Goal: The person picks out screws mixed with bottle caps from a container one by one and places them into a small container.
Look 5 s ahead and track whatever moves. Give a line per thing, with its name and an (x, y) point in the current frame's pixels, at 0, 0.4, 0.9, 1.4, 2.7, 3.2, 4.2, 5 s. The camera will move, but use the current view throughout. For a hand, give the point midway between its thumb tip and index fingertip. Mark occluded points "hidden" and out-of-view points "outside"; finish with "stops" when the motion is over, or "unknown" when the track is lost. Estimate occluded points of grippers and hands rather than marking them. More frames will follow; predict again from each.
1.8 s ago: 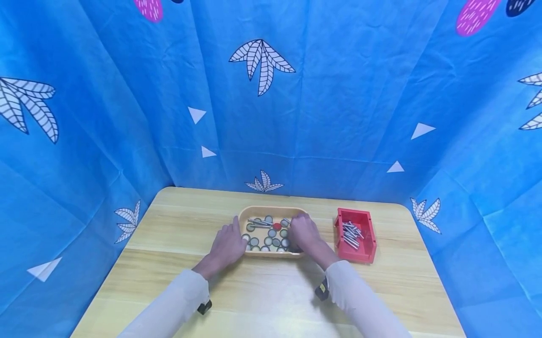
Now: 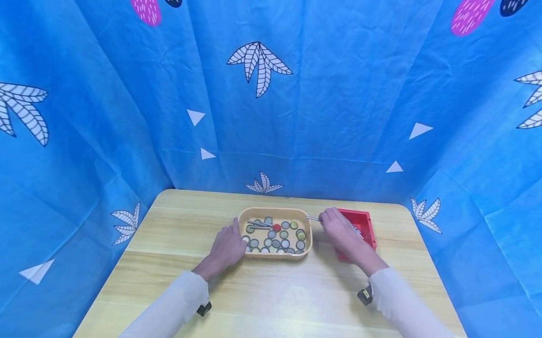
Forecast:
long silver screw: (314, 219) (329, 218) (340, 219) (349, 222) (349, 225) hidden hidden hidden
right hand: (319, 223) (333, 224) (347, 223) (354, 224) (352, 231) (352, 229) (331, 213) (291, 215)

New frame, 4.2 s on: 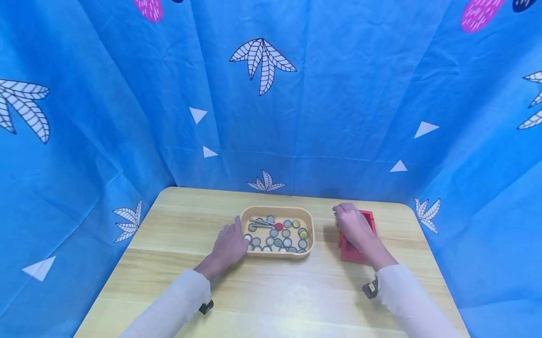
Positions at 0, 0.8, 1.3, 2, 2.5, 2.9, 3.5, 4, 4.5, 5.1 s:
long silver screw: (265, 222) (265, 222) (265, 222) (265, 222) (265, 222) (264, 223) (269, 220) (276, 220) (286, 219) (304, 218)
right hand: (334, 212) (293, 214) (277, 219) (266, 223) (268, 229) (270, 224) (272, 222) (278, 223) (288, 222) (307, 221)

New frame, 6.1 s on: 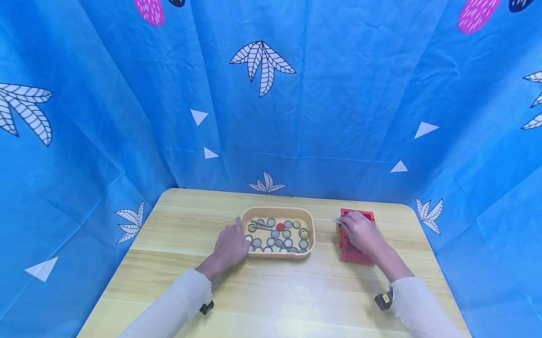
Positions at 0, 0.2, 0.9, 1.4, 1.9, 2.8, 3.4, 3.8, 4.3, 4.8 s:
long silver screw: (337, 221) (342, 222) (352, 225) (352, 226) (353, 226) hidden hidden hidden hidden hidden
right hand: (337, 224) (344, 223) (353, 226) (354, 230) (356, 229) (346, 216) (309, 212) (289, 222) (271, 229) (262, 230)

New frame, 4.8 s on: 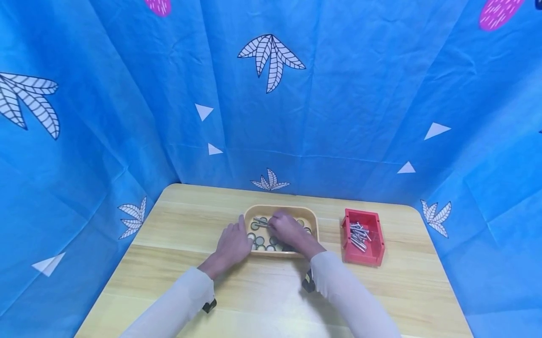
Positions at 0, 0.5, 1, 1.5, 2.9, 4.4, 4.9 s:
long silver screw: (265, 225) (265, 225) (265, 224) (268, 223) (303, 223) (351, 225) (360, 227)
right hand: (266, 229) (265, 230) (265, 228) (271, 227) (309, 226) (357, 229) (367, 231)

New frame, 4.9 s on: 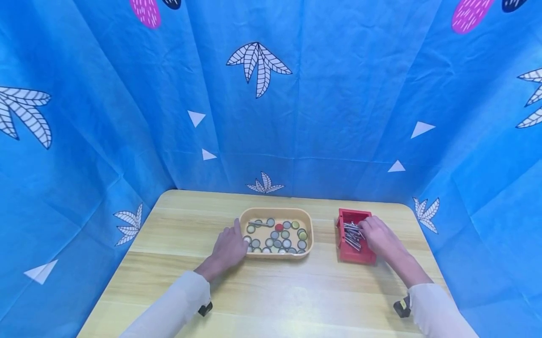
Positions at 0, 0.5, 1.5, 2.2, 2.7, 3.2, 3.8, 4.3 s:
right hand: (359, 229) (359, 231) (357, 232) (347, 221) (327, 217) (305, 214) (283, 217) (269, 222)

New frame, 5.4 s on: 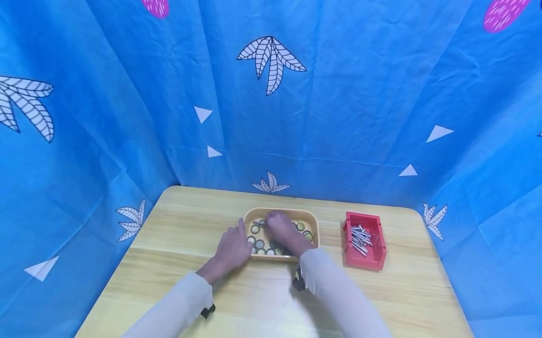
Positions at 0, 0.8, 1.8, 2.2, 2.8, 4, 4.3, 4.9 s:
long silver screw: (263, 223) (263, 224) (268, 224) (271, 225) (282, 226) (311, 230) (321, 230) (340, 232)
right hand: (264, 227) (261, 223) (270, 229) (272, 226) (286, 232) (314, 233) (325, 234) (343, 238)

